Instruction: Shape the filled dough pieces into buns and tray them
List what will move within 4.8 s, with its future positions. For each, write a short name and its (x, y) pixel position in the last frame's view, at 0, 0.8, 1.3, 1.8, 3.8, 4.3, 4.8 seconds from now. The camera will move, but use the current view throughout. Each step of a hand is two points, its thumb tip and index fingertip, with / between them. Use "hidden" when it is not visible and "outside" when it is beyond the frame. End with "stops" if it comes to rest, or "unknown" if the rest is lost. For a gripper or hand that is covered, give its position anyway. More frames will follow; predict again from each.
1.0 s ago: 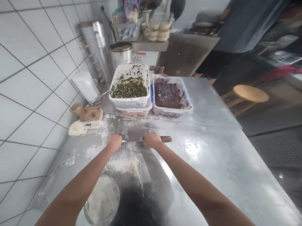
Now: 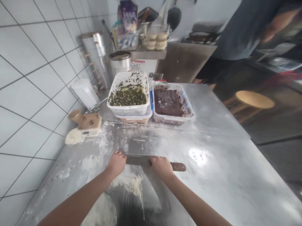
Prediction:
cleaver with wooden handle: (144, 161) (116, 148) (101, 150) (83, 151) (57, 184) (102, 171) (85, 181)
left hand: (124, 157)/(125, 157) (99, 153)/(98, 153) (83, 160)/(84, 159) (64, 167)/(65, 168) (41, 220)/(47, 217) (89, 194)/(91, 190) (65, 207)/(67, 203)

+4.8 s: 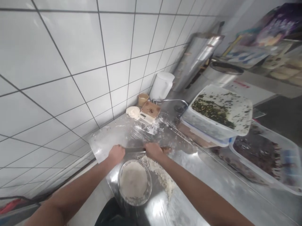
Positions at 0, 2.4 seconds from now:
cleaver with wooden handle: (139, 150) (163, 148)
left hand: (122, 154)/(122, 152) (146, 146)/(147, 146)
right hand: (148, 150)/(145, 150) (174, 150)/(168, 149)

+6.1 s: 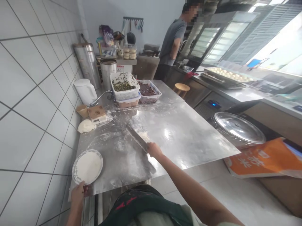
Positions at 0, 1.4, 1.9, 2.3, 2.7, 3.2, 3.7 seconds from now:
cleaver with wooden handle: (139, 139) (147, 143) (155, 159) (150, 136) (146, 139) (146, 175) (138, 162)
round metal bowl of flour: (88, 167) (92, 150) stops
left hand: (85, 180)/(86, 183) (133, 141)/(132, 141) (138, 159)/(139, 161) (135, 137)/(137, 139) (133, 142)/(134, 140) (127, 184)/(130, 182) (118, 166)/(122, 162)
right hand: (150, 149)/(148, 149) (156, 144)/(151, 142) (168, 161)/(161, 159) (162, 137)/(156, 137) (156, 139)/(151, 138) (160, 175)/(155, 174) (149, 163)/(144, 160)

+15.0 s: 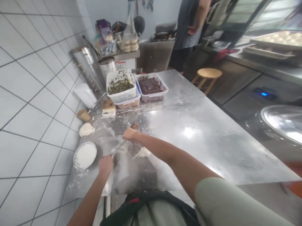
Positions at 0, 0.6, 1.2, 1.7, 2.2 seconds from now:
cleaver with wooden handle: (120, 144) (152, 147) (187, 146) (174, 153) (161, 161)
pile of flour scraps: (143, 153) (154, 150) (153, 150) (155, 153) (158, 156)
left hand: (113, 158)/(112, 161) (142, 158)/(142, 161) (140, 159)/(136, 150) (152, 148)/(149, 141) (154, 147)/(153, 140)
right hand: (128, 138)/(128, 140) (160, 141)/(158, 142) (197, 157)/(197, 159) unknown

